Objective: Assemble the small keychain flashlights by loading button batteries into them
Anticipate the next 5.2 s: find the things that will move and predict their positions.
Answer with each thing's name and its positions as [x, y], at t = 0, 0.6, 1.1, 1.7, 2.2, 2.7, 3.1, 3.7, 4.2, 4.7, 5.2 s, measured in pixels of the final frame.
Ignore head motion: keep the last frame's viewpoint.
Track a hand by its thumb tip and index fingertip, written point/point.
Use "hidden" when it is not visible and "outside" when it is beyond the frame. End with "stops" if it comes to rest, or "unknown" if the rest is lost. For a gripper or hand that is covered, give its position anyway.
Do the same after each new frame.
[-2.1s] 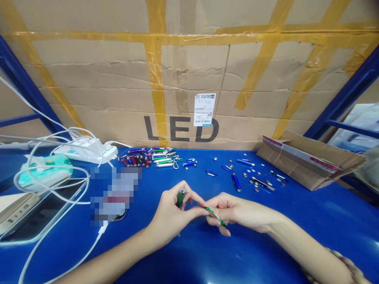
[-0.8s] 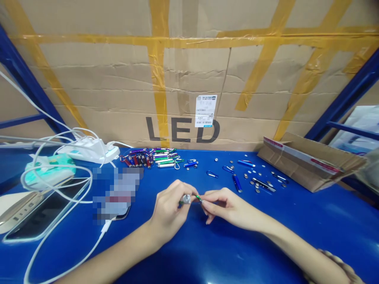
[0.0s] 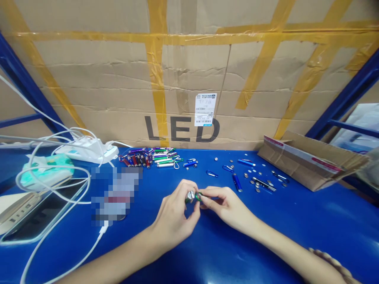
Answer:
green flashlight body: [189, 197] [194, 201] [196, 200] [189, 194] [165, 169] [167, 167] [164, 169] stops
green carabiner clip: [199, 196] [207, 187] [202, 190] [202, 182] [173, 167] [175, 169] [175, 169] stops
blue flashlight body: [190, 164] [190, 164] [190, 164] [190, 164] [190, 164] [190, 164] [193, 166] [188, 165] [201, 197] [205, 209] [199, 206]
left hand: [194, 201]/[196, 200] [198, 201]/[198, 206] [197, 201]/[198, 202] [195, 190]/[192, 199] [171, 166]/[175, 169] [168, 164]/[173, 166] [196, 166]/[194, 159] [196, 168]/[195, 166] [206, 197]/[206, 195] [214, 205]/[214, 203] [211, 195]/[212, 198]
right hand: [198, 197]/[193, 206] [210, 187]/[200, 184] [208, 192]/[195, 188] [209, 183]/[199, 173] [214, 179]/[206, 175] [242, 158]/[236, 156] [250, 163]/[245, 160] [245, 176]/[244, 176] [241, 177]/[241, 179] [237, 178]/[238, 180] [231, 175]/[233, 176]

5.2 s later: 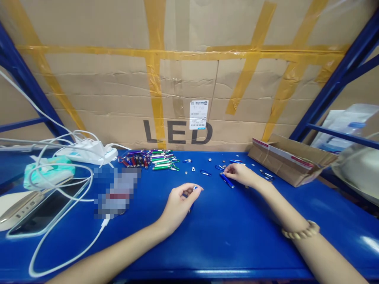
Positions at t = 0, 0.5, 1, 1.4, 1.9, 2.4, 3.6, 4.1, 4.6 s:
silver button battery: hidden [223, 171] [213, 168] [198, 191] [198, 195] hidden hidden hidden hidden
silver button battery: hidden hidden hidden hidden hidden hidden [218, 173] [202, 192] [198, 192]
left hand: [202, 187]/[203, 192] [201, 187]/[204, 191] [201, 194]/[205, 192] [200, 195]/[203, 191] [201, 200]/[207, 195] [200, 195]/[204, 192] [201, 192]/[204, 190] [204, 199]/[206, 197] [203, 199]/[203, 194]
right hand: [222, 173]/[225, 175] [224, 171]/[224, 172] [212, 168]/[211, 171] [200, 192]/[199, 194] [200, 197]/[200, 197] [206, 187]/[209, 185] [222, 176]/[220, 174] [206, 196]/[202, 193] [202, 195]/[197, 196]

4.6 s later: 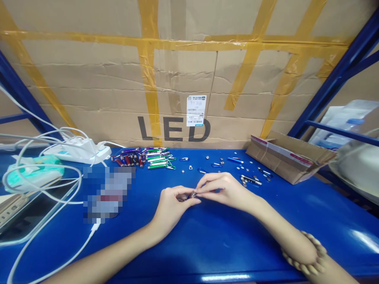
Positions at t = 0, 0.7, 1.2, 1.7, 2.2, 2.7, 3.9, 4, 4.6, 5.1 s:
blue flashlight body: [187, 196] [187, 194] [192, 195] [188, 195] [190, 197] [189, 195] [187, 200] [187, 198] [178, 185] [184, 193]
silver button battery: hidden hidden hidden hidden [229, 165] [216, 162] [196, 199] [194, 197] hidden hidden
left hand: [200, 200]/[200, 194] [200, 197]/[199, 191] [200, 193]/[201, 193] [201, 196]/[201, 194] [203, 202]/[201, 195] [201, 196]/[200, 193] [197, 199]/[201, 198] [198, 197]/[200, 196] [189, 179]/[192, 183] [194, 186]/[198, 192]
right hand: [199, 196]/[194, 196] [208, 183]/[205, 178] [226, 162]/[220, 157] [228, 161]/[227, 164] [230, 163]/[231, 165] [217, 163]/[217, 163] [194, 206]/[200, 195] [194, 203]/[200, 193] [226, 163]/[221, 159] [224, 166]/[224, 163]

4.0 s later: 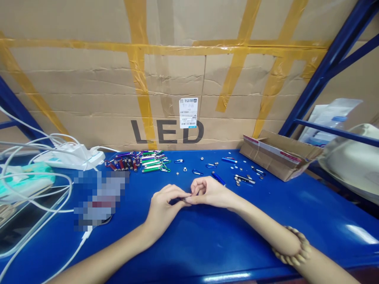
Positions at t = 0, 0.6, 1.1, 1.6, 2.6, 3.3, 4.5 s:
blue flashlight body: [179, 200] [171, 188] [177, 195] [178, 195] [175, 196] [175, 198] [173, 194]
silver flashlight end cap: hidden hidden hidden hidden [207, 155] [210, 160] [199, 160]
left hand: [191, 199]/[193, 198] [181, 181]/[184, 185] [186, 188]/[191, 194] [187, 189]/[191, 193] [184, 187]/[190, 189] [185, 188]/[191, 193] [181, 185]/[186, 188]
right hand: [187, 204]/[193, 195] [220, 163]/[215, 160] [218, 167]/[218, 164] [219, 162]/[218, 159] [209, 155]/[209, 151] [211, 157]/[206, 157] [201, 163]/[199, 159]

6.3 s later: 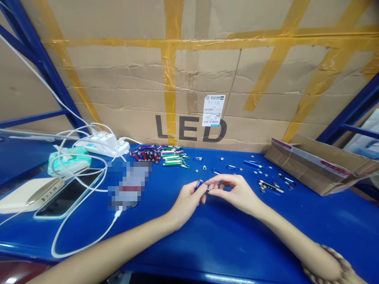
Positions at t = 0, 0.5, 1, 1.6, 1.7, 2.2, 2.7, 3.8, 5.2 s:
blue flashlight body: [199, 186] [198, 186] [202, 195] [204, 197] [206, 198] [205, 202] [205, 193] [209, 193] [200, 188]
silver flashlight end cap: [208, 190] [207, 188] [209, 188] [210, 195] [211, 197] [209, 201] [210, 191] [212, 192] [260, 239]
left hand: [209, 182]/[206, 195] [208, 180]/[204, 194] [214, 193]/[213, 202] [209, 199]/[205, 202] [208, 201]/[205, 203] [205, 203]/[203, 205] [205, 195]/[206, 196] [213, 195]/[211, 194] [205, 186]/[205, 187]
right hand: [208, 189]/[205, 185] [208, 187]/[208, 189] [212, 183]/[212, 188] [214, 193]/[211, 199] [213, 195]/[213, 203] [208, 201]/[218, 213] [211, 186]/[216, 204] [213, 188]/[224, 200] [220, 172]/[217, 177]

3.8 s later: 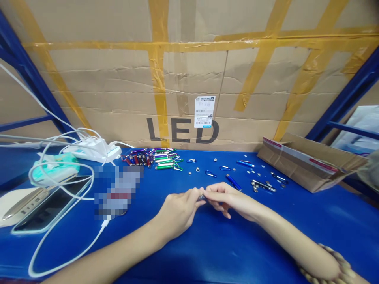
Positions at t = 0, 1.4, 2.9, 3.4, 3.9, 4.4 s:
blue flashlight body: [199, 197] [191, 191] [192, 192] [193, 194] [193, 197] [193, 200]
silver button battery: hidden [212, 192] [212, 192] [209, 196] [203, 191] [201, 199]
silver flashlight end cap: [203, 196] [251, 242] hidden hidden hidden hidden
left hand: [203, 199]/[201, 197] [196, 189]/[196, 190] [201, 191]/[204, 195] [203, 194]/[207, 196] [203, 197]/[205, 198] [201, 198]/[205, 200]
right hand: [202, 192]/[214, 203] [211, 174]/[209, 179] [216, 197]/[212, 191] [210, 197]/[211, 196] [207, 192]/[204, 191] [205, 201]/[201, 200]

